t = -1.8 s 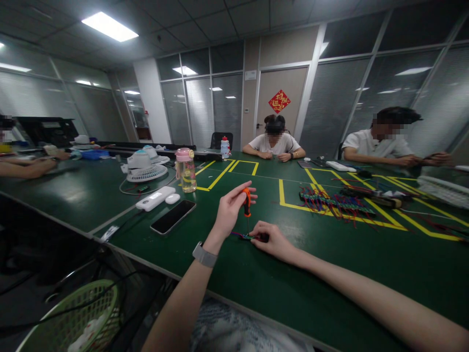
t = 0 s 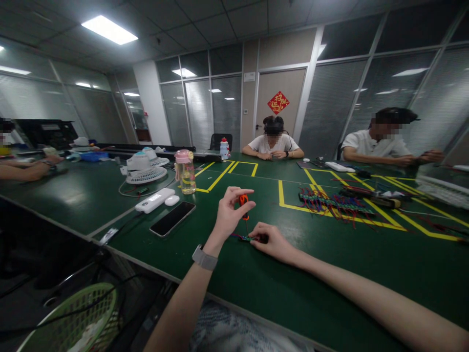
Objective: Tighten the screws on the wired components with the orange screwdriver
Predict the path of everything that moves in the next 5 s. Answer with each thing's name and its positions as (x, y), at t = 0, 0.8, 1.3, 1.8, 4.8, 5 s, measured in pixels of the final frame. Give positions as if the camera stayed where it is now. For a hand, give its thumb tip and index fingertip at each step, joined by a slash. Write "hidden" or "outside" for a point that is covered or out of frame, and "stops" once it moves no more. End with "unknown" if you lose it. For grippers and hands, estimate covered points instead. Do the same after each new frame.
left hand: (251, 199)/(252, 190) (248, 197)/(251, 188) (243, 193)/(250, 185) (247, 196)/(250, 184) (242, 193)/(247, 186) (244, 194)/(248, 190)
right hand: (253, 242)/(249, 241) (253, 243)/(249, 239) (253, 242)/(248, 239) (253, 242)/(248, 239) (281, 230)/(272, 223) (256, 236)/(252, 225)

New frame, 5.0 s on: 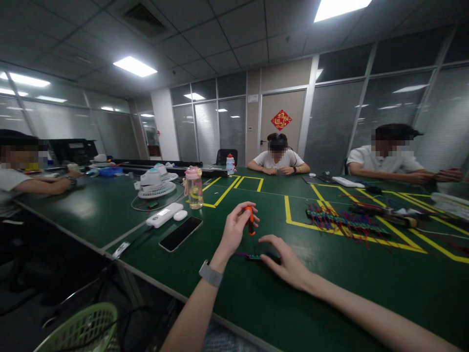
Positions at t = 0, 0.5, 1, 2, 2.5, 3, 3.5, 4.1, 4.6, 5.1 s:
right hand: (264, 254)/(259, 243) (261, 261)/(259, 260) (260, 262)/(258, 259) (260, 262)/(261, 262) stops

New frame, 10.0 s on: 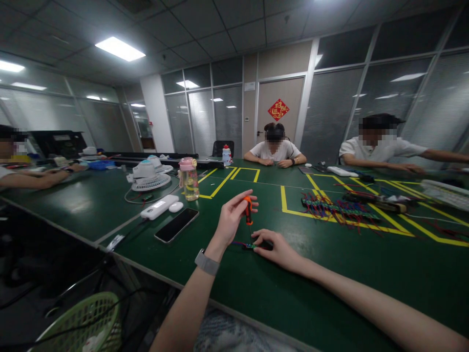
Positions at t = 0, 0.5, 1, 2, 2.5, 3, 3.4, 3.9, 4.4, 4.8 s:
right hand: (256, 250)/(256, 250) (256, 250)/(257, 250) (257, 250)/(257, 250) (258, 250)/(249, 240) (259, 250)/(252, 243) (259, 250)/(252, 243) (258, 250)/(252, 245) (258, 250)/(253, 247) stops

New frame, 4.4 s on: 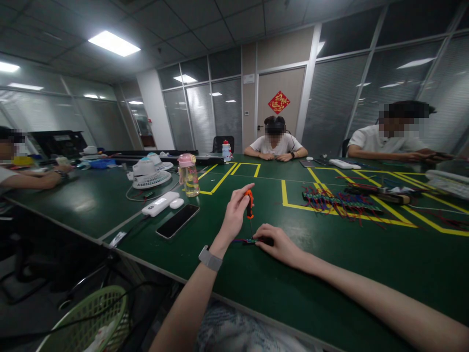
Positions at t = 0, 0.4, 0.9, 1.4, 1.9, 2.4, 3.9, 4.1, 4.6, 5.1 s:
right hand: (258, 244)/(254, 242) (258, 244)/(254, 244) (255, 240)/(252, 240) (254, 241)/(249, 234) (254, 240)/(250, 235) (255, 240)/(251, 236) (256, 241)/(254, 239) stops

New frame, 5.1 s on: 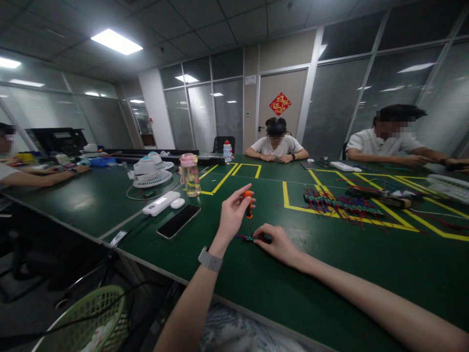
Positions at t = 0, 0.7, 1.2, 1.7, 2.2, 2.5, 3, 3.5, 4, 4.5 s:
orange and black screwdriver: (248, 209) (247, 208) (249, 210) (249, 208) (246, 210) (248, 210) (241, 209) (237, 210) (242, 219) (237, 234)
left hand: (251, 197)/(251, 185) (246, 196)/(249, 184) (252, 199)/(253, 188) (249, 196)/(252, 184) (251, 198)/(251, 187) (250, 197)/(250, 186) (243, 194)/(240, 186) (237, 191)/(235, 185) (256, 226)/(255, 218) (246, 241)/(246, 239)

